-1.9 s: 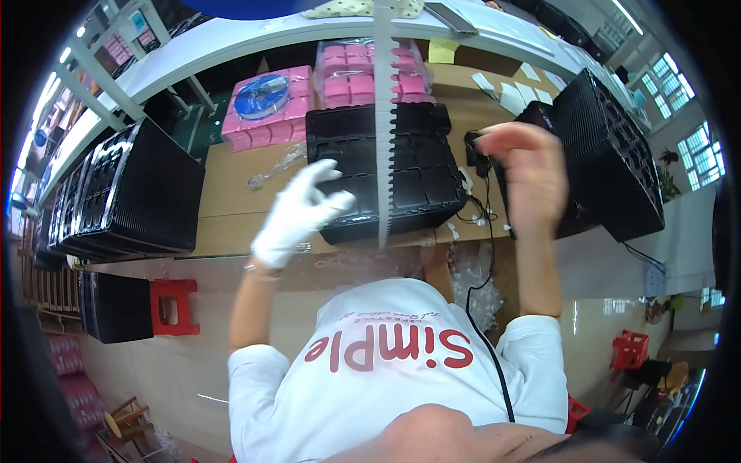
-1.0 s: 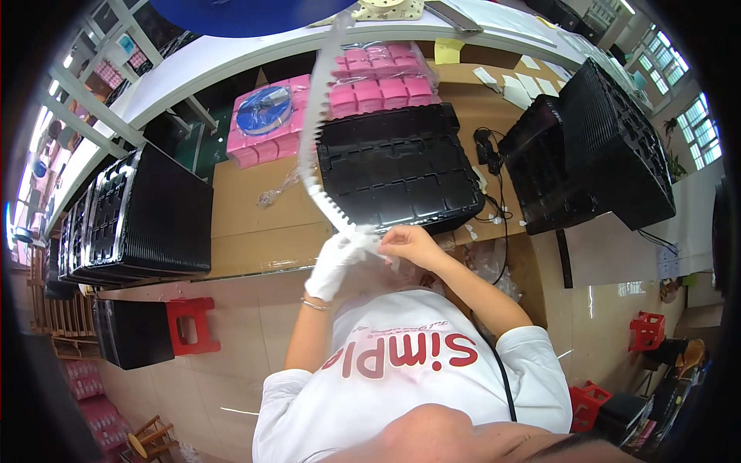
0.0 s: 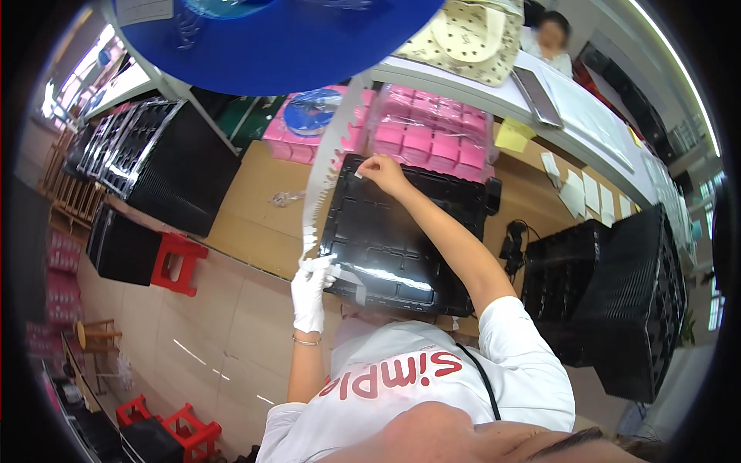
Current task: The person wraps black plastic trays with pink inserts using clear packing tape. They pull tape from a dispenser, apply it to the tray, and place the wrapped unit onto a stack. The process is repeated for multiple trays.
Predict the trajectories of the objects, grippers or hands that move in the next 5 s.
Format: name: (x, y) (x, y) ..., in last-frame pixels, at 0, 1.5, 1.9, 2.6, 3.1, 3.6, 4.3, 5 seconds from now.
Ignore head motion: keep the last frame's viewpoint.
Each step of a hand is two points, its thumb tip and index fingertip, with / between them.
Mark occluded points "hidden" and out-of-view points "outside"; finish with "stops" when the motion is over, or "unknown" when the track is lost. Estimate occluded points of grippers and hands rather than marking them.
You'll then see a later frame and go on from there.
white serrated tape strip: (323, 174) (361, 179) (363, 189) (358, 197) (358, 194) (353, 192) (336, 188) (330, 178)
left hand: (326, 263)/(330, 260) (321, 260)/(322, 255) (316, 264)/(316, 262) (318, 274)/(317, 271) (318, 276)/(315, 266) (320, 275)/(321, 272) (358, 251)/(355, 240) (353, 254)/(355, 250)
right hand: (360, 174)/(363, 172) (365, 244)/(356, 244) (333, 283)/(334, 278) (344, 267)/(348, 261) (344, 267)/(348, 263) (357, 273)/(353, 270) (393, 266)/(393, 262) (463, 192)/(469, 191)

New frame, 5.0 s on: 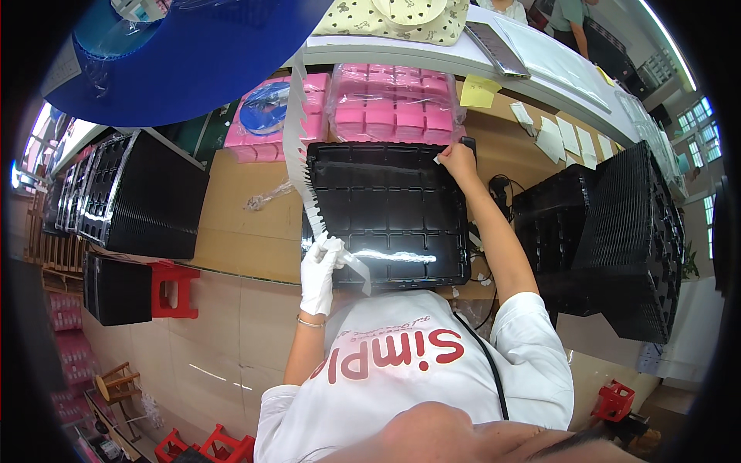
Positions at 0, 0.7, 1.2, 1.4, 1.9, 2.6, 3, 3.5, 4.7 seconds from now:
white serrated tape strip: (298, 171) (352, 175) (326, 181) (337, 180) (345, 181) (333, 195) (282, 176) (325, 200) (321, 167)
pink slotted foam sheet: (391, 100) (391, 100) (391, 100) (391, 100) (391, 100) (391, 100) (391, 100) (391, 105) (395, 114)
left hand: (336, 243)/(337, 239) (374, 247)/(371, 247) (378, 243)/(380, 247) (381, 249)/(383, 252) (384, 251)/(384, 254) (352, 274)/(352, 268) (300, 296)/(298, 292) (299, 318)/(293, 307) (322, 129)/(336, 132)
right hand: (438, 158)/(444, 156) (399, 238)/(393, 239) (419, 265)/(420, 262) (448, 264)/(449, 262) (450, 259)/(455, 258) (501, 341)/(507, 342) (489, 227)/(493, 223) (413, 128)/(410, 123) (438, 131)/(449, 123)

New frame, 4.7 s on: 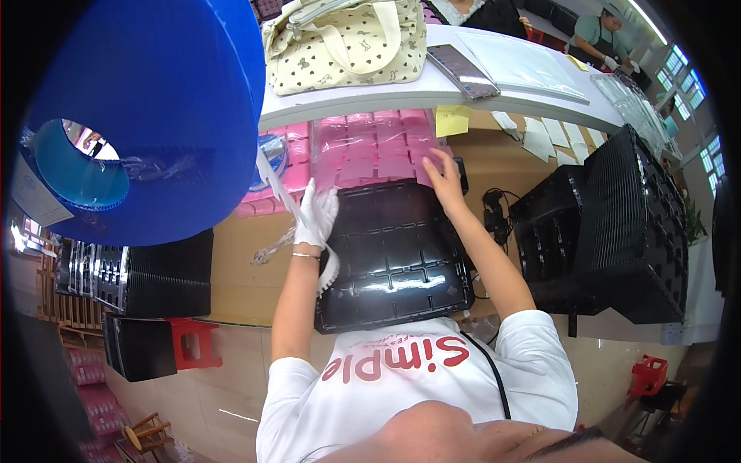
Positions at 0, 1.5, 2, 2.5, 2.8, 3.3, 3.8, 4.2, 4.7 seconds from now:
black plastic tray: (391, 252) (391, 252) (391, 252) (391, 252) (386, 252) (388, 250) (233, 251) (260, 271) (257, 269)
pink slotted foam sheet: (376, 156) (386, 254) (386, 254) (386, 254) (386, 252) (388, 250) (233, 251) (260, 271) (257, 269)
left hand: (310, 182)/(325, 181) (291, 269)/(276, 261) (333, 232)/(321, 212) (330, 326)/(334, 315) (323, 310)/(306, 296) (321, 302)/(303, 292) (191, 311)/(186, 307) (215, 297)/(209, 294) (316, 294)/(312, 275)
right hand: (421, 164)/(431, 153) (473, 238)/(487, 238) (435, 214)/(437, 194) (453, 300)/(453, 291) (458, 276)/(469, 254) (463, 269)/(466, 254) (485, 263)/(478, 251) (502, 275)/(497, 262) (500, 285)/(501, 270)

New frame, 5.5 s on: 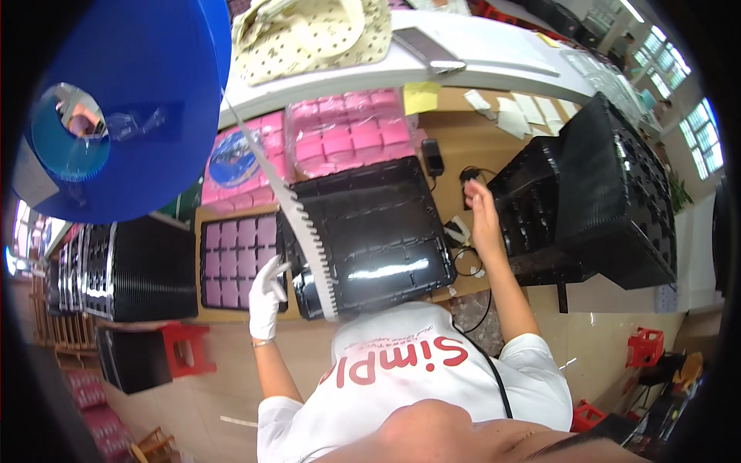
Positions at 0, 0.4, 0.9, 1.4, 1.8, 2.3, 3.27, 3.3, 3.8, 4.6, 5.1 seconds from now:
white serrated tape strip: (295, 220) (295, 215) (295, 224) (305, 221) (297, 225) (244, 234) (250, 232) (247, 231) (248, 235) (245, 248) (240, 262)
left hand: (279, 286)/(276, 258) (328, 292)/(326, 290) (326, 277)/(328, 277) (329, 275)/(331, 279) (325, 275)/(327, 280) (288, 252)/(294, 248) (311, 262)/(314, 265) (311, 262)/(314, 265) (301, 273)/(302, 269) (300, 275)/(303, 272) (303, 285)/(305, 286)
right hand: (476, 196)/(471, 182) (466, 141)/(458, 127) (530, 24)/(523, 28) (532, 40)/(518, 35) (512, 74)/(499, 63) (343, 298)/(341, 293) (334, 277)/(337, 273) (334, 278)/(337, 273) (307, 197)/(309, 194) (315, 197)/(315, 195) (322, 293)/(321, 289)

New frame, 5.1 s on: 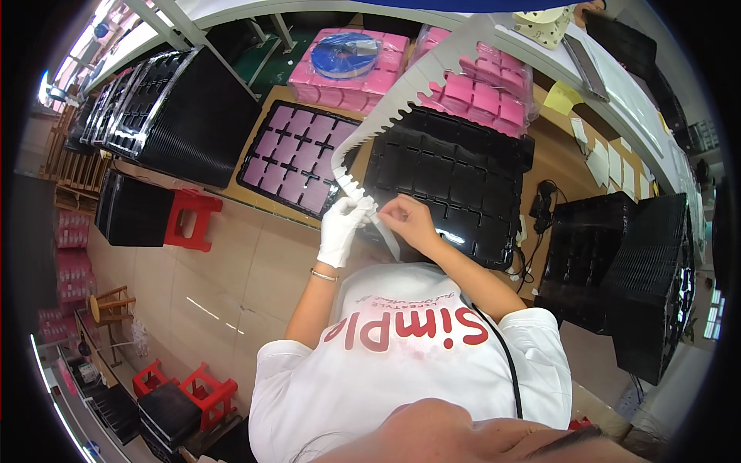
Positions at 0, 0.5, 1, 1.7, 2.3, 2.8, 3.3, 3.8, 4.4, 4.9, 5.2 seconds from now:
white serrated tape strip: (357, 139) (367, 146) (353, 139) (427, 155) (401, 144) (366, 131) (376, 124) (361, 122) (350, 128) (342, 139) (357, 129)
left hand: (367, 202)/(367, 204) (351, 212)/(350, 207) (355, 211)/(355, 211) (363, 215)/(364, 215) (366, 216)/(365, 211) (371, 197)/(373, 190) (399, 190)/(399, 189) (396, 203)/(393, 199) (380, 206)/(378, 199) (364, 210)/(363, 208) (378, 208)/(378, 204)
right hand: (382, 218)/(383, 215) (385, 212)/(387, 207) (378, 239)/(376, 234) (385, 232)/(380, 223) (391, 226)/(391, 224) (392, 229)/(389, 223) (417, 213)/(418, 212) (499, 148)/(503, 147) (513, 151)/(512, 150) (407, 229)/(410, 218) (435, 233)/(438, 230)

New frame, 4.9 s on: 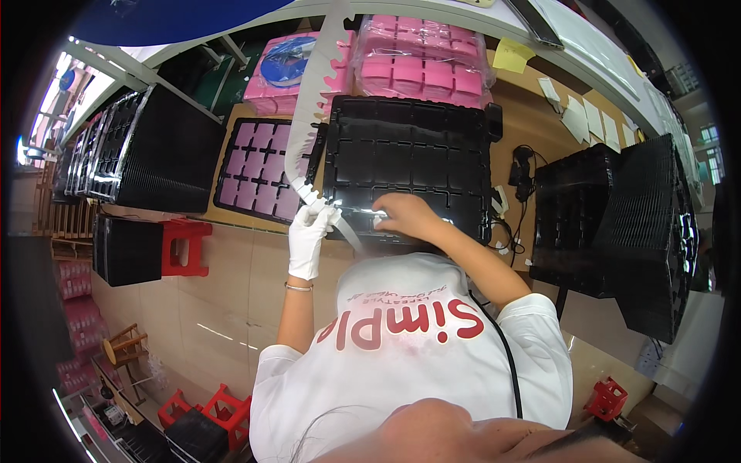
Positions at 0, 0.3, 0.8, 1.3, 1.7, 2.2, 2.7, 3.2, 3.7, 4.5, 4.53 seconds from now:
white serrated tape strip: (296, 145) (314, 131) (430, 130) (428, 139) (422, 133) (416, 127) (429, 136) (333, 97) (387, 101) stops
pink slotted foam sheet: (420, 58) (420, 58) (420, 58) (420, 58) (420, 58) (420, 58) (420, 58) (420, 58) (415, 66) (424, 87) (428, 92)
left hand: (329, 210)/(328, 207) (341, 205)/(341, 202) (430, 217)/(430, 212) (435, 211)/(430, 214) (432, 214)/(426, 215) (422, 214)/(418, 213) (392, 220)/(389, 208) (325, 246)/(321, 236) (310, 252)/(318, 255) (337, 96)/(362, 101) (340, 95)/(365, 99)
right hand: (376, 221)/(377, 209) (405, 220)/(408, 216) (467, 234)/(462, 229) (457, 231)/(462, 228) (469, 218)/(475, 219) (521, 259)/(520, 259) (523, 307)/(524, 310) (454, 86)/(452, 78) (435, 90)/(439, 85) (463, 104)/(465, 98) (469, 106)/(470, 101)

